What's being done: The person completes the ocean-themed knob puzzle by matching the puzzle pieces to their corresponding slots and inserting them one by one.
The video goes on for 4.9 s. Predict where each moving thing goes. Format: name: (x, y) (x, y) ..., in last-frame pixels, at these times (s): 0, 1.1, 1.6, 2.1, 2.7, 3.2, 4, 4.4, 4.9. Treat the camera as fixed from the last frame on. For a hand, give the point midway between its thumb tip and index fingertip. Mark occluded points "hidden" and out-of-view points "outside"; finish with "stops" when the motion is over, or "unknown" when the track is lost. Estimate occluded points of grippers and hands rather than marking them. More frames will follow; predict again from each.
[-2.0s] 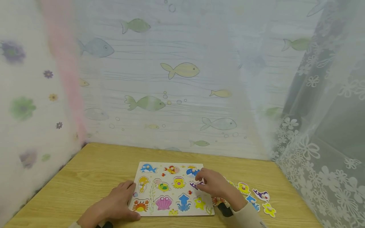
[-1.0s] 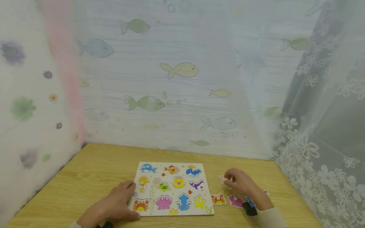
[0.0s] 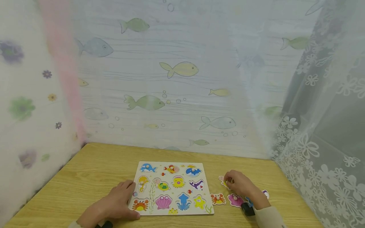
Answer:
turtle puzzle piece: (226, 182) (206, 179) (192, 179) (178, 179) (166, 180) (160, 184) stops
right hand: (224, 182) (203, 178) (190, 180) (178, 180) (164, 182) (159, 184) (158, 184) (159, 183) (170, 183)

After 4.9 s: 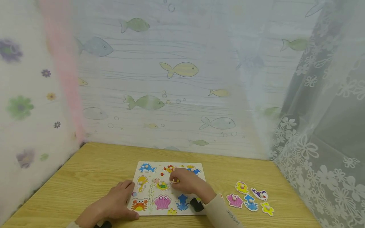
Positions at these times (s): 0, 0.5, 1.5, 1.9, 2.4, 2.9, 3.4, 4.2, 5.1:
yellow octopus puzzle piece: (242, 187) (242, 187) (242, 187) (242, 187) (242, 187) (241, 187) (236, 186) (215, 182) (190, 180)
right hand: (170, 183) (189, 183) (224, 181) (233, 181) (238, 185) (238, 186) (234, 184) (213, 181) (188, 179)

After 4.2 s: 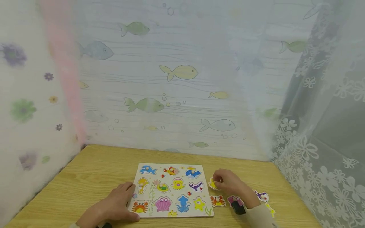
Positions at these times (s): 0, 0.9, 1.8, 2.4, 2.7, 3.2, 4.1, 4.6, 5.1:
yellow octopus puzzle piece: (215, 184) (190, 181) (178, 183) stops
right hand: (213, 182) (188, 181) (175, 183) (175, 183) (175, 182) (189, 183) (220, 185) (235, 186) (249, 188)

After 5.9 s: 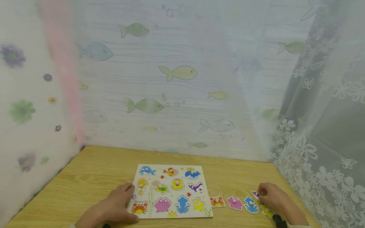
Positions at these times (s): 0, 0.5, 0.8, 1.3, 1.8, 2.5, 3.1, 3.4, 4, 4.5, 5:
purple whale puzzle piece: (258, 196) (259, 196) (259, 196) (254, 193) (237, 190) (212, 187) (195, 186) stops
right hand: (257, 196) (258, 197) (259, 197) (254, 194) (236, 190) (211, 186) (195, 187) (194, 187) (194, 184) (206, 186) (213, 194)

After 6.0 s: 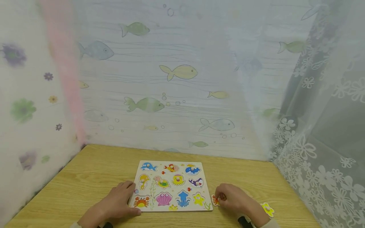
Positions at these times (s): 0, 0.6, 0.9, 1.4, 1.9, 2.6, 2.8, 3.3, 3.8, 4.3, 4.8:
red crab puzzle piece: (218, 199) (218, 199) (217, 196) (200, 193) (178, 195) (152, 198) (147, 199) (141, 200) stops
right hand: (216, 200) (217, 199) (216, 196) (199, 192) (175, 195) (151, 198) (146, 198) (140, 200) (138, 201) (137, 201) (143, 200)

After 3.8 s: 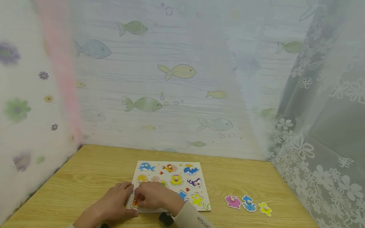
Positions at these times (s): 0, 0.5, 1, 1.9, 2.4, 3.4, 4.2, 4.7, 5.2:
right hand: (136, 202) (135, 202) (141, 201) (188, 192) (204, 194) (224, 195) (226, 200) stops

